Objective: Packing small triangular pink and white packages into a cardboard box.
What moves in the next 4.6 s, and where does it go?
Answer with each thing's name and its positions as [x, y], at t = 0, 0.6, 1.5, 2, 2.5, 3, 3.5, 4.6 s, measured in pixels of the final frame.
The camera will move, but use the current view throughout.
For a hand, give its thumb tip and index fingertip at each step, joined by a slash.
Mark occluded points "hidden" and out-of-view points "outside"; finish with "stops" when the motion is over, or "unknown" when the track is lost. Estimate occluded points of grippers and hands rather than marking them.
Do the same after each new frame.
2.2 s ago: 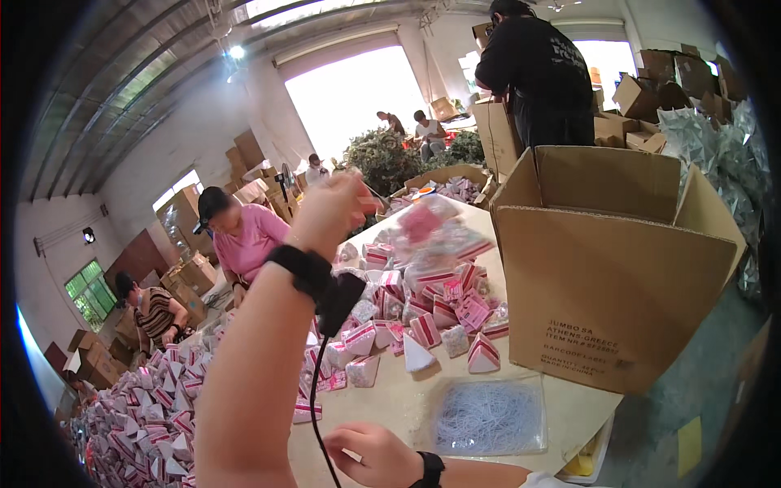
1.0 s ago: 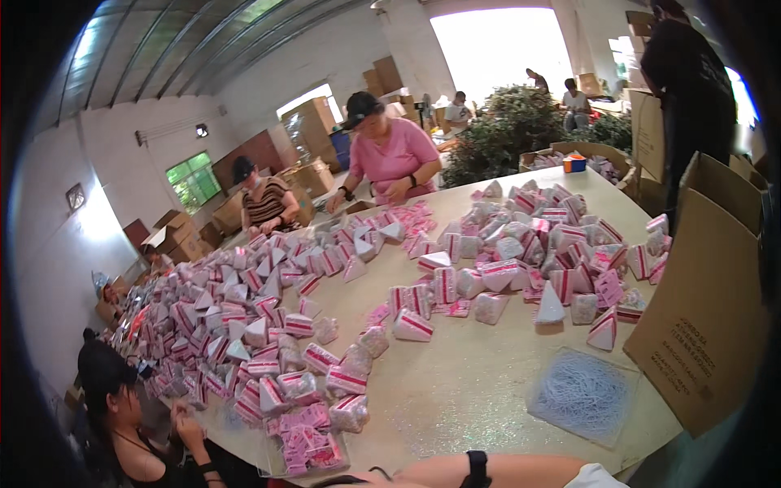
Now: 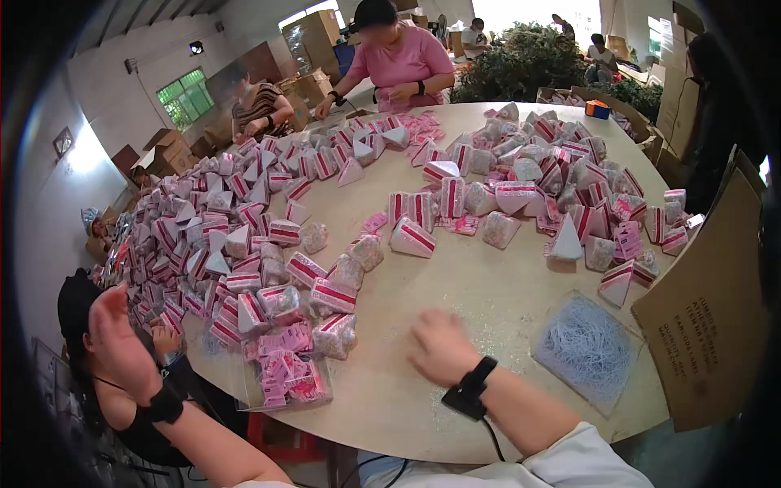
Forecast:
left hand: [97, 315]/[109, 298] [120, 289]/[131, 282] [111, 468]/[118, 469] [189, 484]/outside [262, 346]/[300, 343] [245, 343]/[290, 338] [228, 353]/[274, 345] [447, 273]/[440, 222]
right hand: [405, 369]/[401, 343] [307, 435]/[293, 447] [322, 435]/[323, 436] [355, 407]/[342, 403] [408, 317]/[402, 318] [456, 237]/[458, 226] [444, 253]/[447, 243] [430, 243]/[420, 244]

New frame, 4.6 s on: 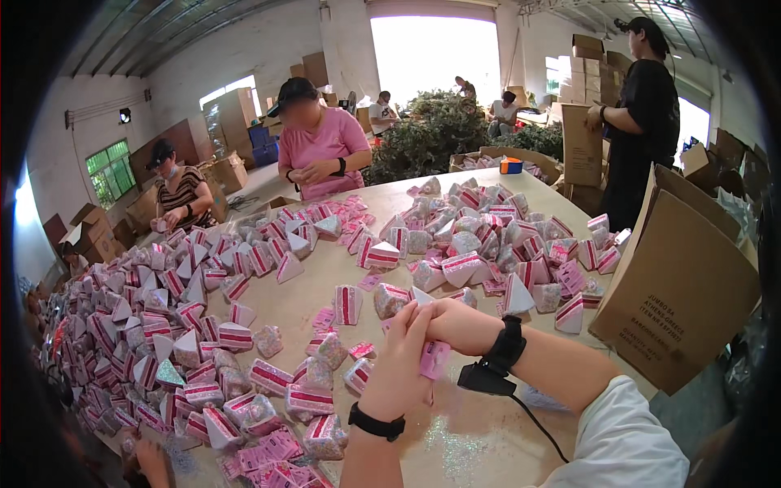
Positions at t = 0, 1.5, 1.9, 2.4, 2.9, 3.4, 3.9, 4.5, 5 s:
bunch of pink cake-slice ornaments with tags: hidden [407, 293] [412, 293] [412, 347] [432, 348] [449, 379] [446, 368] [457, 402] [457, 391]
pink and white cake-slice ornament: [463, 299] [463, 299] [463, 299] [471, 328] [474, 327] stops
left hand: [439, 353]/[425, 309] [331, 351]/[338, 347] [371, 358]/[374, 358] outside outside [441, 371]/[442, 354] [407, 335]/[408, 327] [424, 352]/[454, 347] [413, 349]/[455, 368]
right hand: [415, 330]/[404, 333] [422, 329]/[426, 324] [437, 316]/[439, 314] [439, 352]/[443, 350] [450, 328]/[457, 325] [457, 367]/[450, 357] [468, 340]/[459, 319] [454, 375]/[442, 367] [452, 374]/[455, 359]

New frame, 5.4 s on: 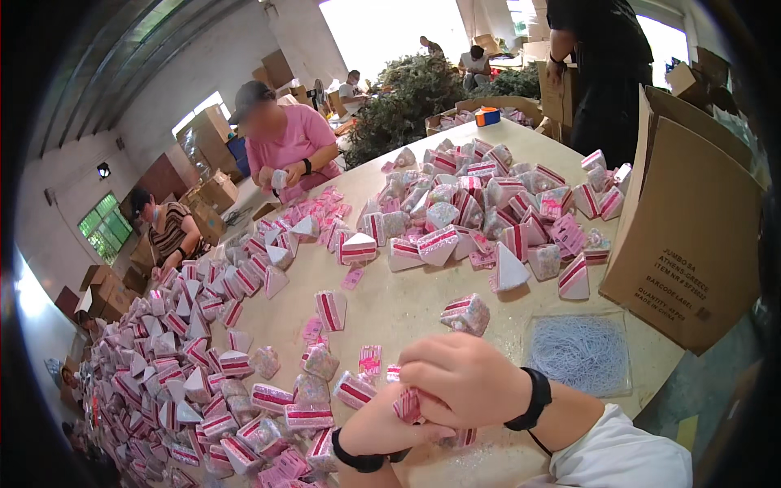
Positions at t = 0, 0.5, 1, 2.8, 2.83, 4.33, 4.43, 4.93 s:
bunch of pink cake-slice ornaments with tags: [427, 415] [427, 403] [276, 412] [285, 411] [287, 409] [348, 387] stops
pink and white cake-slice ornament: [465, 315] [465, 315] [465, 315] [372, 396] [371, 391] hidden hidden hidden
pink and white cake-slice ornament: [437, 245] [437, 245] [437, 245] [437, 245] [437, 245] [432, 254] [420, 270] [415, 274]
left hand: [448, 425]/[450, 404] [413, 402]/[430, 386] [221, 406]/[229, 391] [247, 395]/[261, 381] [256, 393]/[267, 379] [321, 365]/[317, 354] stops
right hand: [420, 395]/[415, 379] [430, 384]/[437, 368] [476, 370]/[477, 359] [357, 350]/[352, 341] [354, 353]/[349, 345] [459, 259]/[453, 242] [456, 279]/[450, 268] [415, 289]/[417, 259]

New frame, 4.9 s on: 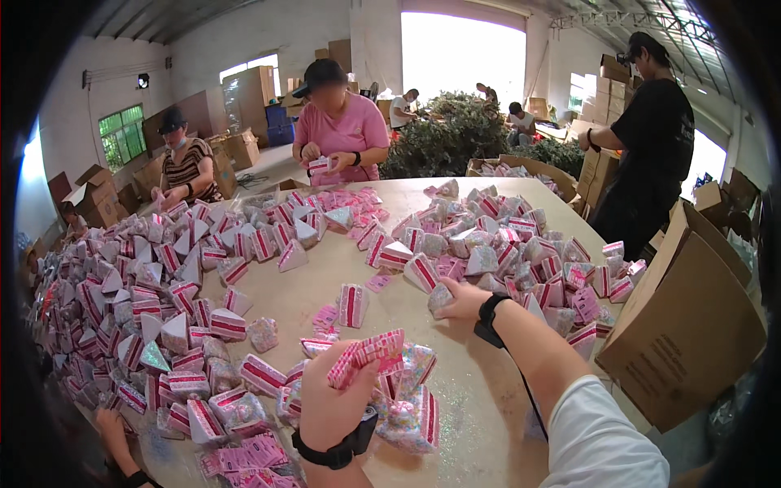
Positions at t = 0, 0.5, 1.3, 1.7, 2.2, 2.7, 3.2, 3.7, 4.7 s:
bunch of pink cake-slice ornaments with tags: [393, 388] [387, 390] [385, 393] [439, 405] [459, 402] [459, 403] [468, 412] [452, 388] [467, 429]
pink and white cake-slice ornament: [441, 299] [448, 417] [458, 432] hidden hidden hidden hidden hidden hidden
left hand: [374, 363]/[369, 350] [359, 364]/[353, 347] [351, 361]/[345, 345] [440, 375]/[440, 358] [449, 376]/[450, 360] [445, 379]/[446, 363] [459, 390]/[457, 379] [358, 350]/[379, 344] [480, 430]/[479, 390]
right hand: [438, 312]/[444, 285] [460, 411]/[448, 386] [461, 393]/[464, 386] [453, 392]/[447, 366] [486, 376]/[481, 362] [476, 382]/[478, 364] [489, 377]/[493, 361] [516, 389]/[524, 375] [471, 391]/[477, 375]

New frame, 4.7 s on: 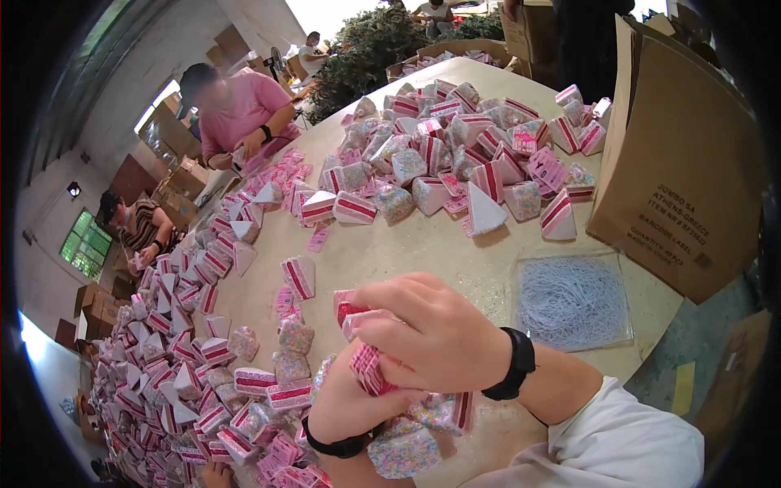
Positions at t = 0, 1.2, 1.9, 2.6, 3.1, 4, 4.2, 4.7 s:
bunch of pink cake-slice ornaments with tags: [397, 396] [405, 391] [386, 363] [353, 373] [373, 380] [306, 415] [306, 417] [299, 424]
thin white plastic tie: hidden hidden hidden hidden hidden hidden [579, 278] [590, 256]
left hand: [421, 390]/[409, 339] [418, 363]/[420, 346] [406, 350]/[405, 335] [408, 359]/[407, 348] [367, 333]/[373, 322] [268, 391]/[271, 378] [270, 393]/[272, 381] [261, 400]/[263, 389]
right hand: [385, 351]/[374, 335] [405, 356]/[395, 339] [392, 348]/[377, 324] [386, 366]/[376, 357] [423, 367]/[393, 333] [585, 290]/[583, 287] [588, 282]/[585, 277] [605, 250]/[606, 246]

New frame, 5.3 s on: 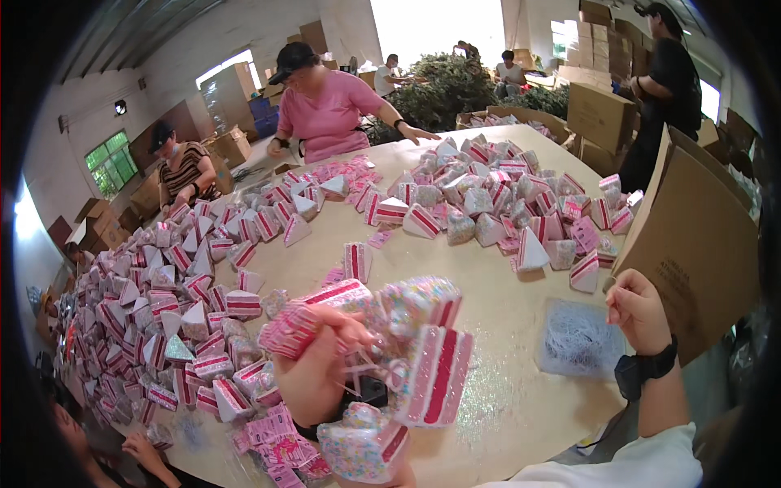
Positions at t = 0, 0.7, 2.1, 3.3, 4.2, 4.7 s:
bunch of pink cake-slice ornaments with tags: [384, 360] [397, 361] [448, 368] [456, 369] [466, 362] [460, 365]
thin white plastic tie: [607, 299] [555, 343] [526, 278] [510, 368] [478, 332] [464, 330]
left hand: [327, 328]/[340, 315] [306, 364]/[319, 351] [444, 343]/[461, 333] [451, 356]/[471, 343] [462, 328]/[475, 308] [457, 334]/[473, 306]
right hand: [618, 291]/[620, 291] [560, 335]/[563, 330] [564, 265]/[569, 262] [536, 373]/[534, 366] [498, 335]/[486, 328] [474, 343]/[453, 283]

